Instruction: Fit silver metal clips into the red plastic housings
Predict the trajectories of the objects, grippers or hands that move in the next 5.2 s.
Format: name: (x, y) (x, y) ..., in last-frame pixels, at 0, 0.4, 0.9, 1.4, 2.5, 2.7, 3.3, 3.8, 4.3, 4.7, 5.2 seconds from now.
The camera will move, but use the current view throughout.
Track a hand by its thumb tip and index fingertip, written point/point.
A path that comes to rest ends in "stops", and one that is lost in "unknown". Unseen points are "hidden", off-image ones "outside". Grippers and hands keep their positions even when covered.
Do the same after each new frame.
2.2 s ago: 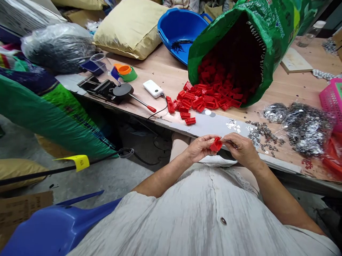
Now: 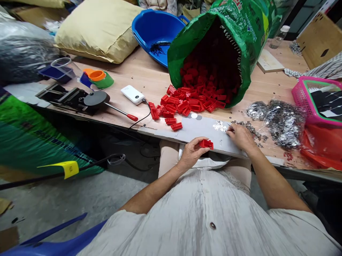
red plastic housing: (206, 144) (208, 145) (208, 144) (204, 139) (205, 137) (205, 137) (204, 139) (203, 139) (202, 141) (207, 144) (207, 145)
small yellow-handled screwdriver: (225, 141) (226, 139) (226, 139) (222, 141) (212, 143) (214, 142) (212, 145) (216, 145) (220, 144) hidden hidden
left hand: (210, 149)/(208, 140) (213, 149)/(212, 141) (212, 148)/(211, 140) (207, 143)/(208, 135) (208, 142)/(211, 136) (208, 143)/(210, 136) (206, 145)/(210, 136) (206, 144)/(211, 137) (201, 137)/(200, 139) (204, 140)/(204, 142) (202, 139)/(206, 140)
right hand: (228, 131)/(228, 132) (216, 142)/(218, 140) (218, 141)/(217, 140) (218, 142)/(213, 138) (213, 143)/(209, 143) (212, 143)/(209, 143) (210, 145)/(207, 145) (209, 144)/(205, 143) (215, 146)/(210, 136) (213, 147)/(207, 140) (213, 147)/(208, 139)

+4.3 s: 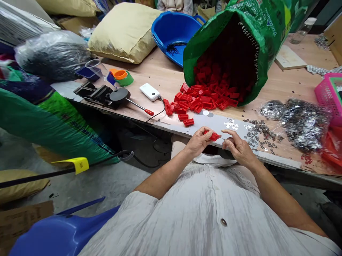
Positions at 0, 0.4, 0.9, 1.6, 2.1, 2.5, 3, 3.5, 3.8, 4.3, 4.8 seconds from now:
red plastic housing: (213, 136) (218, 139) (218, 139) (217, 145) (209, 148) hidden hidden hidden hidden hidden hidden
red plastic housing: (188, 122) (188, 122) (188, 122) (188, 122) (188, 122) (188, 122) (190, 121) (213, 131) (216, 135) (218, 142) (219, 145)
small yellow-handled screwdriver: (231, 140) hidden hidden hidden (254, 139) (250, 136) (247, 136) (238, 136) (235, 136) (232, 139) (233, 144)
left hand: (213, 132)/(211, 134) (216, 135)/(216, 136) (214, 134)/(218, 135) (216, 140)/(215, 143) (210, 147)/(207, 145) (209, 142)/(208, 142) (190, 125)/(190, 123) (214, 137)/(215, 131) (216, 141)/(215, 130) (216, 138)/(220, 137) (219, 140)/(223, 140)
right hand: (226, 141)/(221, 132) (224, 142)/(218, 135) (224, 142)/(219, 135) (218, 148)/(218, 143) (250, 139)/(249, 138) (246, 136)/(246, 137) (245, 136)/(242, 135) (234, 137)/(234, 136) (229, 137)/(227, 137) (228, 139)/(224, 139) (229, 142)/(222, 142)

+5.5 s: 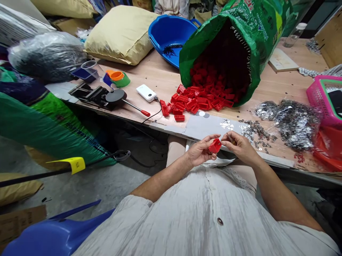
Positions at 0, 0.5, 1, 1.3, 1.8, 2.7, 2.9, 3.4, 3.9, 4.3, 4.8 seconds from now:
red plastic housing: (215, 146) (217, 145) (215, 148) (216, 150) (215, 146) (207, 137) (209, 139) (213, 140) (211, 138) (212, 138) (214, 138)
small yellow-handled screwdriver: (230, 139) (232, 140) (229, 144) (230, 146) (229, 144) (238, 121) (235, 127) (227, 136) (228, 136) (226, 142) (227, 145)
left hand: (214, 141)/(220, 137) (214, 137)/(220, 138) (220, 152)/(220, 146) (221, 154)/(221, 148) (217, 151)/(215, 144) (211, 140)/(210, 130) (215, 142)/(215, 133) (217, 144)/(218, 134) (216, 142)/(214, 131) (215, 142)/(214, 128) (216, 142)/(217, 131)
right hand: (222, 142)/(224, 142) (221, 143)/(227, 143) (220, 146)/(226, 148) (221, 148)/(225, 147) (221, 147)/(220, 144) (234, 125)/(234, 125) (226, 128)/(226, 127) (217, 136)/(219, 136) (221, 137)/(218, 137) (221, 144)/(216, 143) (221, 147)/(218, 146)

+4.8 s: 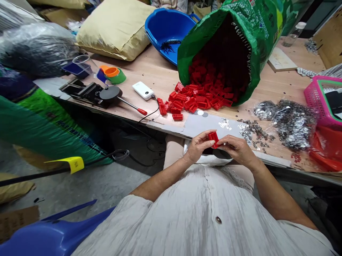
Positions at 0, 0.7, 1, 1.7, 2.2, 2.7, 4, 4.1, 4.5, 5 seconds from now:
red plastic housing: (213, 139) (207, 133) (208, 133) (208, 133) (208, 133) (209, 133) (210, 139) (211, 140) (213, 141) (211, 143)
small yellow-handled screwdriver: (226, 145) (224, 139) (222, 139) (215, 139) (218, 139) (217, 138) hidden hidden hidden hidden
left hand: (214, 142)/(216, 131) (212, 139)/(212, 131) (210, 139)/(215, 131) (211, 138)/(214, 133) (211, 139)/(213, 133) (211, 139)/(213, 133) (209, 134)/(211, 135) (209, 135)/(211, 136) (211, 136)/(212, 138) (211, 139)/(207, 144)
right hand: (220, 148)/(216, 146) (221, 140)/(217, 136) (218, 140)/(215, 138) (216, 139)/(212, 140) (217, 140)/(213, 139) (217, 139)/(214, 140) (217, 143)/(213, 134) (217, 143)/(214, 135) (223, 138)/(217, 139) (217, 143)/(217, 149)

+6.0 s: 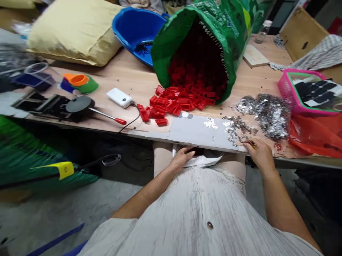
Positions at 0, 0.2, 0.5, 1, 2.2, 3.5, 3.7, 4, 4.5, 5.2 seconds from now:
red plastic housing: (161, 122) (161, 122) (161, 122) (180, 132) (195, 147) (199, 150) (199, 150) (202, 154) (200, 149) (200, 151)
small yellow-handled screwdriver: (250, 143) (252, 145) (254, 142) (243, 131) (207, 144) (215, 141) (213, 141) (212, 143) (214, 141) (211, 145)
left hand: (197, 152)/(196, 147) (188, 149)/(188, 151) (161, 124)/(157, 117) (178, 136)/(179, 133) (194, 146)/(198, 137) (198, 145)/(201, 141) (199, 145)/(202, 141) (202, 149)/(205, 144) (207, 155)/(206, 143) (204, 155)/(204, 148)
right hand: (245, 143)/(245, 143) (246, 143)/(246, 143) (248, 142)/(249, 140) (232, 135)/(234, 133) (204, 145)/(200, 145) (206, 145)/(206, 144) (204, 146)/(206, 144) (204, 150)/(210, 147) (205, 146)/(212, 144) (204, 150)/(208, 147)

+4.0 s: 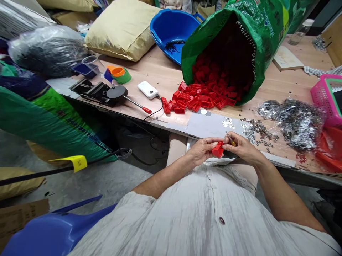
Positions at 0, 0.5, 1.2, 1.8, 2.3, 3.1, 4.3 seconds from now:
red plastic housing: (218, 149) (217, 144) (216, 147) (213, 145) (210, 140) (214, 138) (216, 138)
small yellow-handled screwdriver: (231, 140) (232, 139) (229, 143) (228, 138) (239, 125) (231, 136) (231, 141)
left hand: (220, 144)/(223, 141) (225, 151)/(225, 139) (221, 151)/(221, 145) (212, 147)/(213, 141) (210, 141)/(211, 137) (219, 143)/(217, 131) (216, 140)/(219, 129)
right hand: (222, 145)/(227, 144) (224, 142)/(229, 142) (221, 146)/(224, 144) (224, 142)/(223, 139) (235, 128)/(235, 129) (221, 137)/(223, 138) (224, 145)/(224, 141)

